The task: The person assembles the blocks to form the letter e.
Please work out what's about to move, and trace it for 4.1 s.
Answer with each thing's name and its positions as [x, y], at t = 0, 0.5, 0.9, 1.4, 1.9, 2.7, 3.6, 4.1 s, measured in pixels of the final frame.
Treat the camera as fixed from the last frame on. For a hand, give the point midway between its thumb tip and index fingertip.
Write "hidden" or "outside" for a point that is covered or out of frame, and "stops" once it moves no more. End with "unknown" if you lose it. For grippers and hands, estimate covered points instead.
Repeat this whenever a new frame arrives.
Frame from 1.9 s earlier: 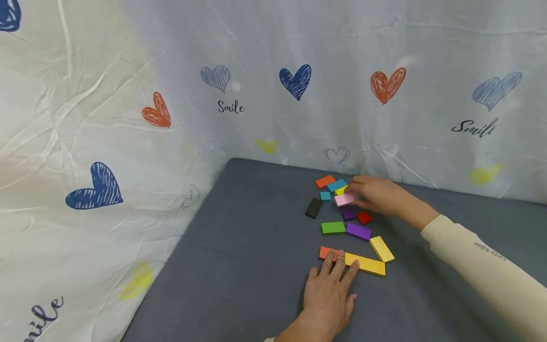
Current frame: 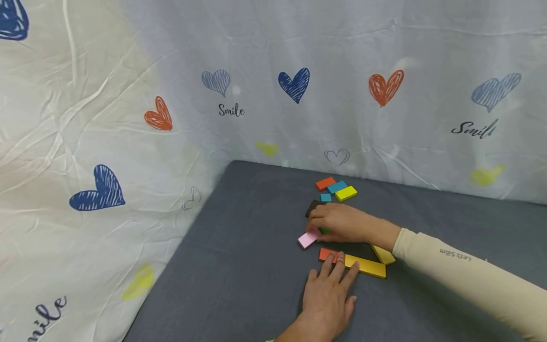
right hand: [310, 237] [310, 238] [310, 237] [313, 238] [329, 222] [365, 235] [380, 285] [378, 285]

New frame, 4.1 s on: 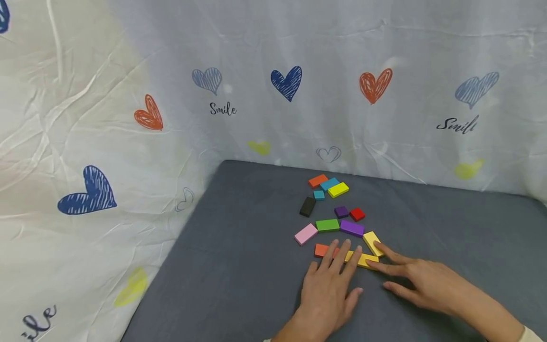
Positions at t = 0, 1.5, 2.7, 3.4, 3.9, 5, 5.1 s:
black rectangular block: [308, 206] [307, 205] [299, 260] stops
left hand: [361, 268] [307, 206] [293, 262] [290, 261] [291, 260] [292, 264] [291, 258]

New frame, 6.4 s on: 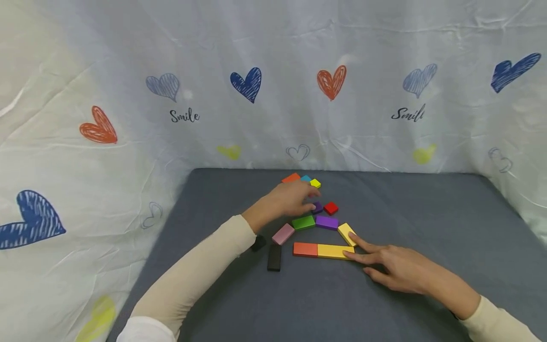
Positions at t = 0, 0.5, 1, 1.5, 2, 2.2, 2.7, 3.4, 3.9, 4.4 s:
small dark purple square block: [317, 208] [317, 206] [317, 202] [309, 210] [298, 237] [292, 243] [288, 249] stops
left hand: [316, 203] [317, 208] [317, 205] [310, 212] [299, 238] [294, 244] [288, 252] [287, 251] [289, 251] [297, 242]

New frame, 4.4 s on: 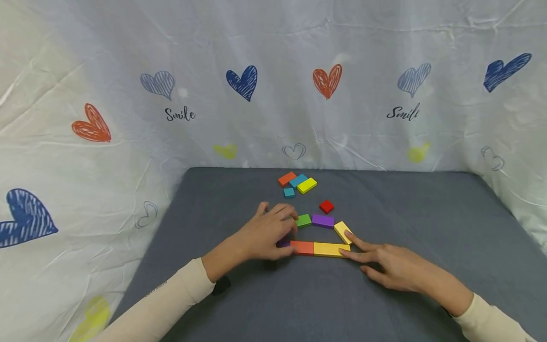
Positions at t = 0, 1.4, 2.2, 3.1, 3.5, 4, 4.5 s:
orange rectangular block: [286, 179] [286, 179] [290, 180] [280, 179] [299, 215] [294, 254] [272, 271]
left hand: [294, 241] [281, 178] [291, 181] [283, 182] [303, 219] [300, 257] [273, 272]

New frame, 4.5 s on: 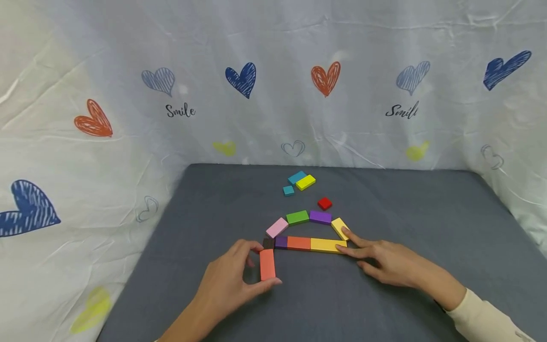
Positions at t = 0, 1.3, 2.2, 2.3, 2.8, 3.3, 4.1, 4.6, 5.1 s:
orange rectangular block: [268, 265] [269, 279] stops
left hand: [269, 267] [273, 299] [274, 298] [274, 299] [271, 287] [269, 219] [289, 177] [296, 177] [299, 179]

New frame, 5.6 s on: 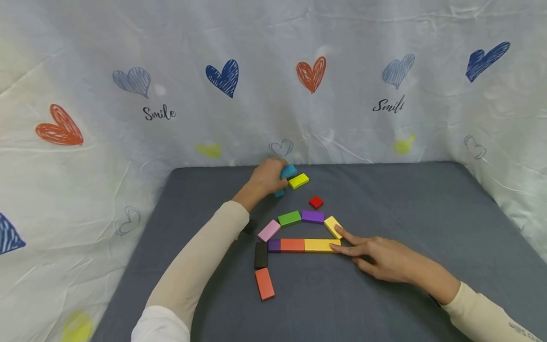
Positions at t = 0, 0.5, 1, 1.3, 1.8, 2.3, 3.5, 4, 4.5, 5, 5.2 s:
blue rectangular block: [289, 172] [286, 191] [296, 249] [296, 284] [286, 314] [281, 315] stops
left hand: [286, 173] [284, 192] [295, 250] [294, 286] [284, 316] [281, 319] [278, 317] [291, 301] [281, 209] [280, 184] [286, 178]

